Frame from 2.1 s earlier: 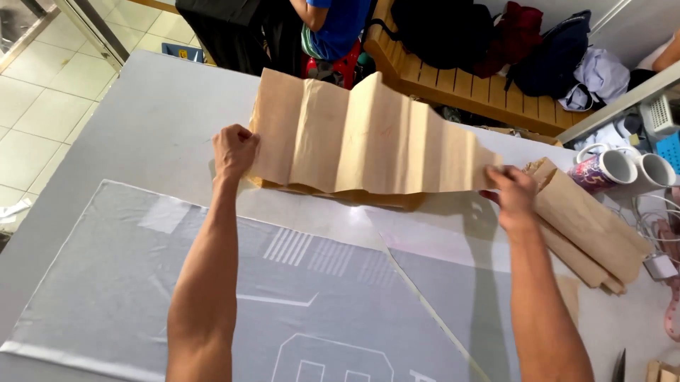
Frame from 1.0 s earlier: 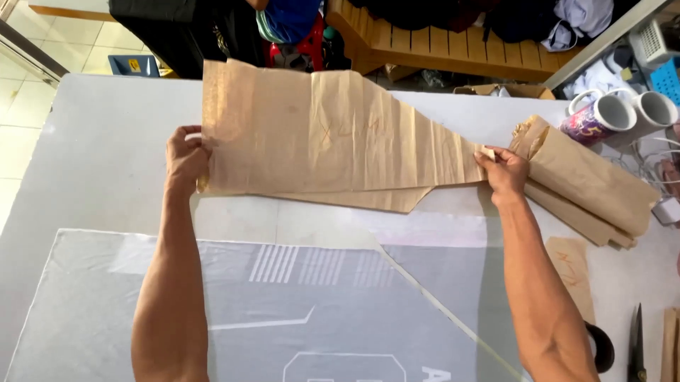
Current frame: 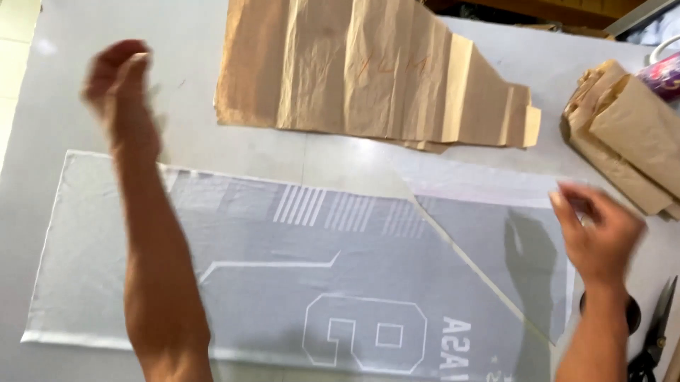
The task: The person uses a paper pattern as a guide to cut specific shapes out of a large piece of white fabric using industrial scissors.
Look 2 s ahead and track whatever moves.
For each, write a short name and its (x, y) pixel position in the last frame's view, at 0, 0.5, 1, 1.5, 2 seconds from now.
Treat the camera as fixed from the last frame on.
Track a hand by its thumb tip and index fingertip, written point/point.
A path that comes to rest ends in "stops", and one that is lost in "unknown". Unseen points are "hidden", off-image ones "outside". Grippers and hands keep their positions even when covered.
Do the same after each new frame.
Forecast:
gray printed jersey fabric panel: (282, 271) (282, 271) (281, 307) (271, 331) (279, 282)
left hand: (144, 61)/(133, 51) (60, 292)/(11, 326) (9, 356)/outside outside (33, 206)/(30, 192)
right hand: (558, 196)/(564, 186) outside/(490, 365) outside (514, 377)/(512, 375) (500, 315)/(508, 320)

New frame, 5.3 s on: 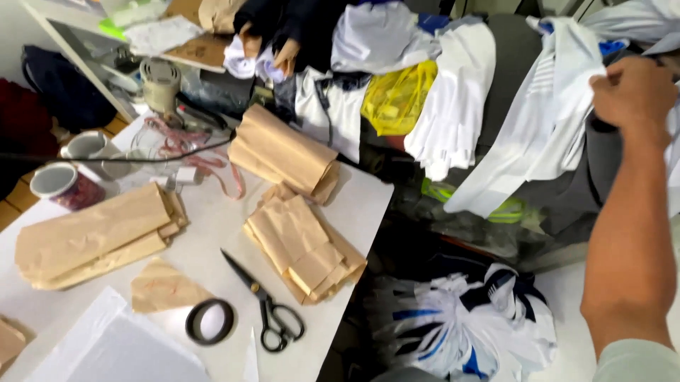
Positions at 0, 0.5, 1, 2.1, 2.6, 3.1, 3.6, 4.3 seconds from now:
triangular white and gray fabric piece: (112, 350) (112, 350) (112, 350) outside outside outside stops
small brown paper pattern marked XL-M: (165, 289) (165, 289) (165, 289) (153, 286) (186, 279) hidden hidden (198, 320)

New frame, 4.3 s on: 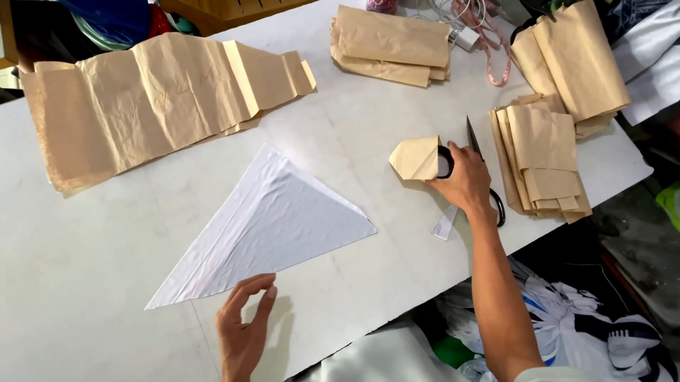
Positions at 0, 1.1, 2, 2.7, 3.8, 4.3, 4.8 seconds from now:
small brown paper pattern marked XL-M: (415, 159) (354, 172) (298, 235) (299, 240) (306, 234) stops
left hand: (270, 291)/(275, 283) (294, 268)/(274, 242) (267, 265)/(265, 258) (264, 268)/(259, 262) (317, 246)/(317, 237) (321, 248)/(317, 236) (326, 250)/(317, 235)
right hand: (421, 180)/(449, 145) (368, 174)/(370, 172) (325, 239)/(331, 212) (328, 244)/(325, 235) (338, 247)/(333, 243) (344, 248)/(340, 246) (342, 255)/(337, 246)

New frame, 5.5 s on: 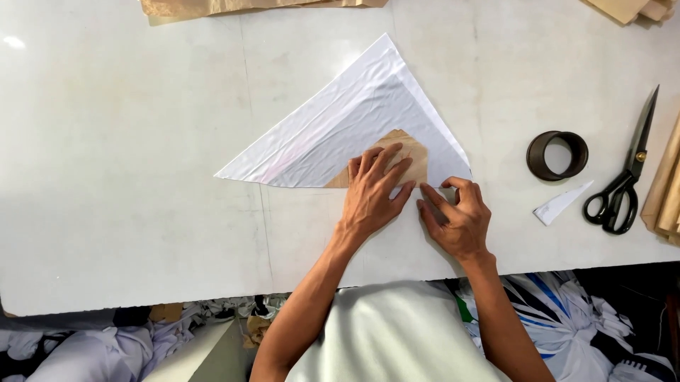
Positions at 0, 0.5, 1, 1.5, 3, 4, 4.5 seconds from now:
black tailor's scissors: (631, 167) (631, 167) (631, 167) (631, 167) (633, 164) (450, 272) (437, 258)
left hand: (413, 184)/(410, 164) (412, 183)/(408, 164) (419, 178)/(414, 155) (421, 183)/(414, 147) stops
right hand: (420, 201)/(422, 186) (426, 197)/(425, 187) (425, 199)/(425, 189) (426, 199)/(425, 190) (596, 209)/(621, 200) (446, 316)/(456, 278) (428, 302)/(441, 266)

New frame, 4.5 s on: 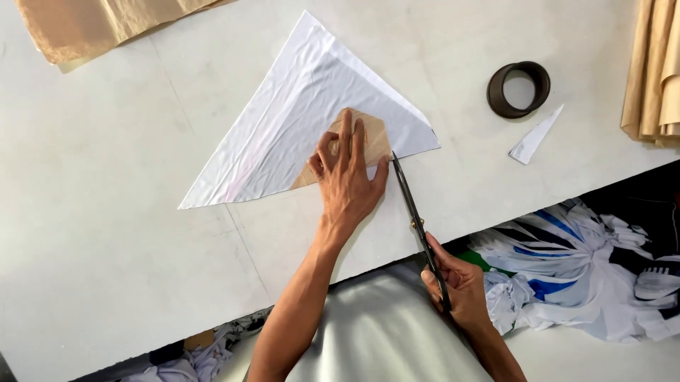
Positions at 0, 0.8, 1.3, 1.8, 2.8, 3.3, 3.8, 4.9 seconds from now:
black tailor's scissors: (420, 228) (417, 224) (416, 216) (413, 208) (408, 194) (409, 187) (416, 187) (442, 145)
left hand: (385, 156)/(361, 124) (385, 155)/(360, 124) (385, 156)/(362, 123) (386, 160)/(362, 125) (387, 158)/(374, 125) (387, 157)/(375, 124) (387, 159)/(364, 123) (383, 158)/(363, 126)
right hand: (421, 274)/(427, 234) (412, 274)/(423, 233) (411, 266)/(422, 225) (414, 258)/(423, 220) (411, 241)/(418, 206) (412, 238)/(418, 202) (426, 231)/(425, 199) (483, 175)/(457, 145)

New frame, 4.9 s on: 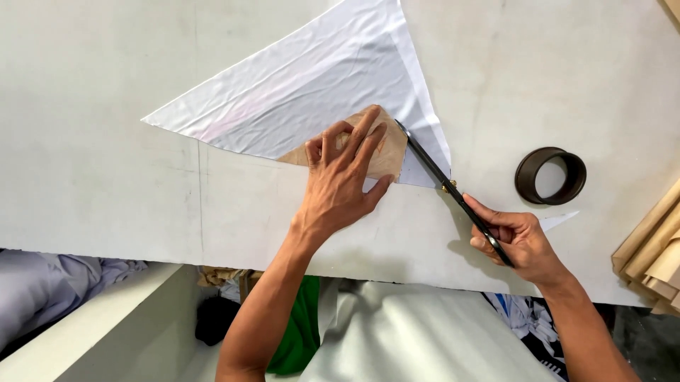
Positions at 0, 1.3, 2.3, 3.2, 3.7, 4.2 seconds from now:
black tailor's scissors: (450, 189) (444, 176) (440, 166) (429, 149) (422, 138) (411, 120)
right hand: (473, 240)/(464, 197) (465, 229)/(457, 184) (465, 219)/(457, 175) (454, 200)/(445, 154) (448, 187)/(437, 145) (440, 170)/(429, 128)

